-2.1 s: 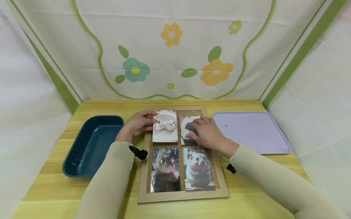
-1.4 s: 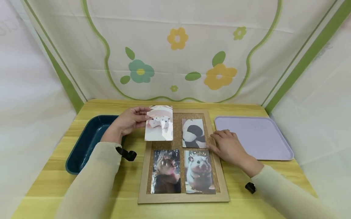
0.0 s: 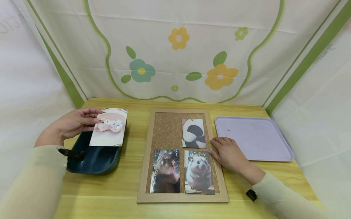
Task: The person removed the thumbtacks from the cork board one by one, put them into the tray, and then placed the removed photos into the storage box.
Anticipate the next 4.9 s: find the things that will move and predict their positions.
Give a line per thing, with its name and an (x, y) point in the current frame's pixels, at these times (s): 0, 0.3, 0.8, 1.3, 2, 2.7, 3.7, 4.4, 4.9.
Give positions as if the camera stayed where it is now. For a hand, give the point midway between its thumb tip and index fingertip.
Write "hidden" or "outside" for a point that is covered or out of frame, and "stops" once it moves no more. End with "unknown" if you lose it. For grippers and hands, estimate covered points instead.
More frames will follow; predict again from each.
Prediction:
pink photo of two white hamsters: (109, 127) (102, 131) (101, 138) (106, 137) (107, 138) (107, 139) (107, 142) stops
left hand: (98, 117) (93, 120) (93, 125) (97, 126) (100, 127) (98, 126) (106, 122) (158, 127) (175, 133)

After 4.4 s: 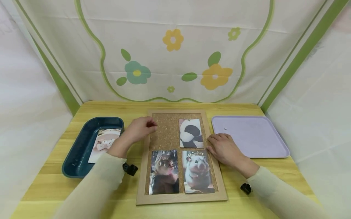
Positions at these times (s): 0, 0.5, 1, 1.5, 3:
left hand: (156, 128) (173, 133) (179, 135) stops
right hand: (208, 144) (207, 143) (207, 143) (207, 144) (193, 120)

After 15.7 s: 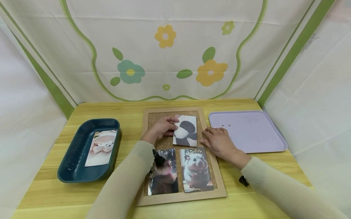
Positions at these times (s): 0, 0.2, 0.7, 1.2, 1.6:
black-and-white panda photo: (185, 130) (183, 128) (177, 125) (166, 125) (153, 122)
left hand: (179, 125) (176, 123) (168, 120) (158, 118) (144, 116)

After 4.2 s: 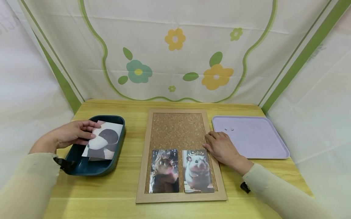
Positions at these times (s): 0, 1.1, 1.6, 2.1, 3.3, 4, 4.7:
left hand: (96, 132) (97, 132) (98, 133) (97, 132) (106, 129) (133, 137) (152, 162)

